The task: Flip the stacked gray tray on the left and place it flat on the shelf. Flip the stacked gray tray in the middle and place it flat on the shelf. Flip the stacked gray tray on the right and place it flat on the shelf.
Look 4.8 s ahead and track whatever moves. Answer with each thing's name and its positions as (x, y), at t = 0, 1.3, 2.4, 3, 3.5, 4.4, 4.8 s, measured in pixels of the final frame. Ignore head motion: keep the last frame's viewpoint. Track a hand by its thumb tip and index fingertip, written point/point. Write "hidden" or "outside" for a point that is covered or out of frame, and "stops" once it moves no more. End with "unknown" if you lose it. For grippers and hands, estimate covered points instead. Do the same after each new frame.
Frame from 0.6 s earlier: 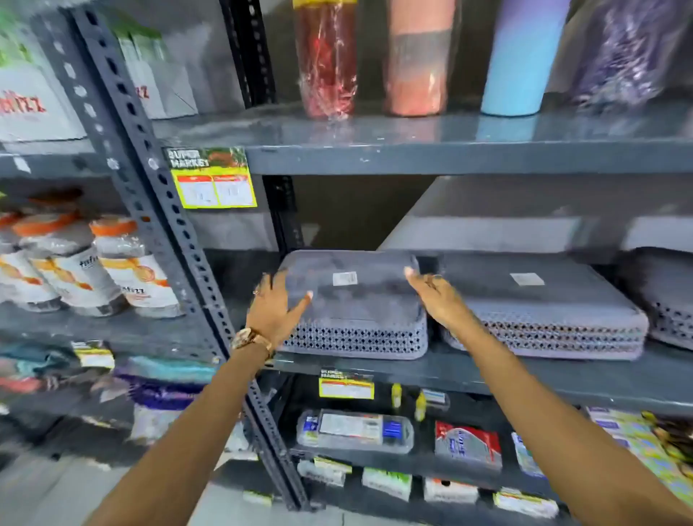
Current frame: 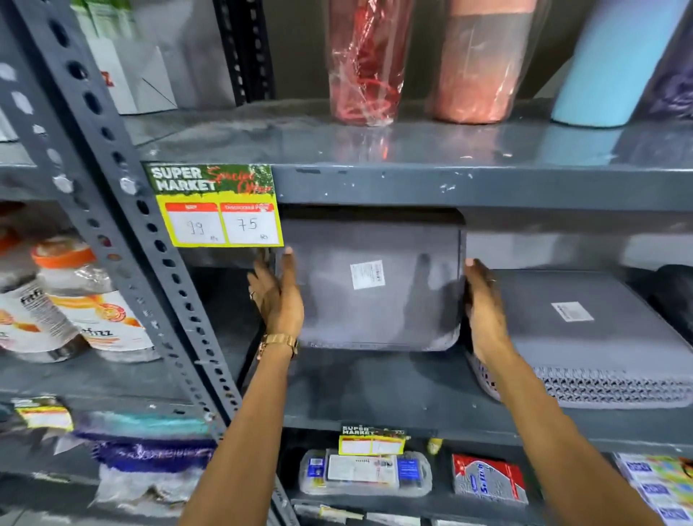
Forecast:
gray perforated tray stack: (371, 280) (330, 325) stops
gray perforated tray stack: (579, 336) (589, 334) (615, 322) (600, 341) stops
gray perforated tray stack: (674, 295) (674, 295) (674, 295) (674, 295) outside outside outside
left hand: (288, 250)/(268, 249) (580, 306)/(527, 302) (554, 295)/(507, 310) (648, 338)/(617, 313) outside outside outside
right hand: (465, 260)/(462, 260) (641, 325)/(661, 328) outside outside outside outside outside

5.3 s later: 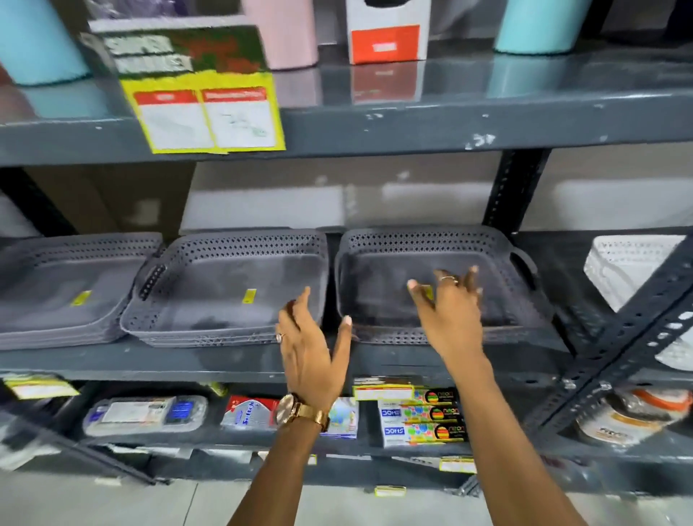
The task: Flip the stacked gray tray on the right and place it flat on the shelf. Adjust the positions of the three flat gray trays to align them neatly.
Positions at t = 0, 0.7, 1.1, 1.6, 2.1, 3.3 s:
gray perforated tray stack: (65, 291) (82, 289) (102, 275) (112, 268) (77, 301) (75, 303)
gray perforated tray stack: (232, 289) (228, 290) (230, 276) (230, 273) (219, 299) (223, 300)
gray perforated tray stack: (435, 284) (395, 290) (384, 273) (378, 271) (385, 299) (391, 304)
left hand: (346, 317)/(310, 289) (137, 305)/(128, 287) (145, 288)/(141, 271) (146, 283)/(145, 271) (124, 316)/(121, 300) (127, 317)/(124, 305)
right hand: (411, 283)/(436, 278) (314, 299)/(337, 304) (321, 284)/(331, 288) (317, 286)/(329, 286) (314, 313)/(329, 313) (318, 316)/(333, 311)

